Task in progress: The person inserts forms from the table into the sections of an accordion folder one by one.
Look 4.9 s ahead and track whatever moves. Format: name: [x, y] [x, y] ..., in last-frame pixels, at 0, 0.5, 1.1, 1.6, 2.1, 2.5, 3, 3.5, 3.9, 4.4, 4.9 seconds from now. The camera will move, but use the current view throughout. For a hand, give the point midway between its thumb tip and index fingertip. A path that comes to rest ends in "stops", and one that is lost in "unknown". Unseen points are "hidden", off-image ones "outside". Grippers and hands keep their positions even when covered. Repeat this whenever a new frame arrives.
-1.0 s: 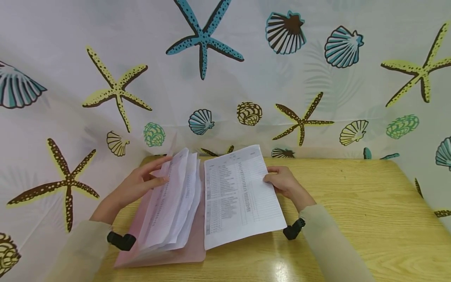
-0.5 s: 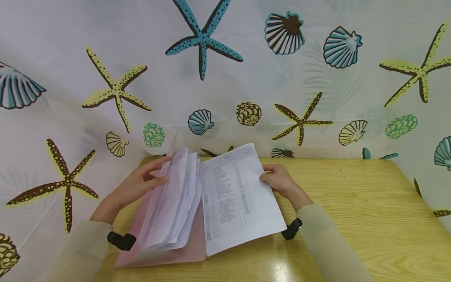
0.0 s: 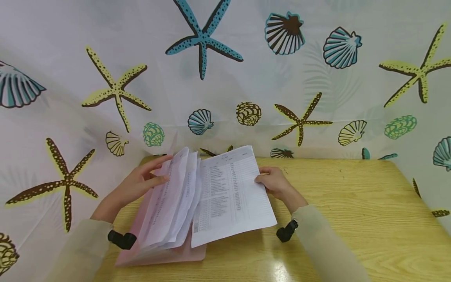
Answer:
white printed form: [230, 196] [236, 190] [223, 195] [224, 196] [215, 198] [213, 196] [205, 201] [203, 205] [202, 207] stops
right hand: [240, 172] [244, 170] [238, 174] [235, 173] [228, 174] [228, 171] [223, 175] [223, 180] [216, 180] [209, 182] [203, 183]

